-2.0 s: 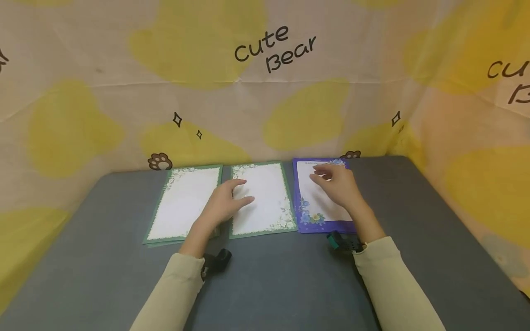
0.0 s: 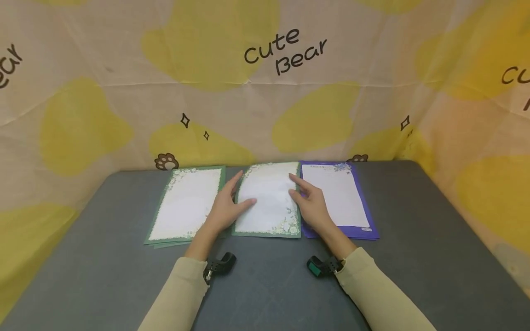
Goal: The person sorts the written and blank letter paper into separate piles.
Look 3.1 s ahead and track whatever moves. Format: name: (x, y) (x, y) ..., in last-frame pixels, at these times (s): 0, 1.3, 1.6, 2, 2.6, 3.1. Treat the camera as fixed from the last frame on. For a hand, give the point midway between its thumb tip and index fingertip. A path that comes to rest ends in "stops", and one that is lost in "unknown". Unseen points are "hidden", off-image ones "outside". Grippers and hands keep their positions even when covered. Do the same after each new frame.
green floral-bordered letter paper: (269, 199) (263, 188) (259, 189) (253, 194) (217, 197) (195, 198)
left hand: (246, 186) (239, 185) (235, 184) (224, 186) (188, 190) (168, 191)
right hand: (286, 183) (289, 185) (287, 184) (280, 184) (242, 187) (217, 190)

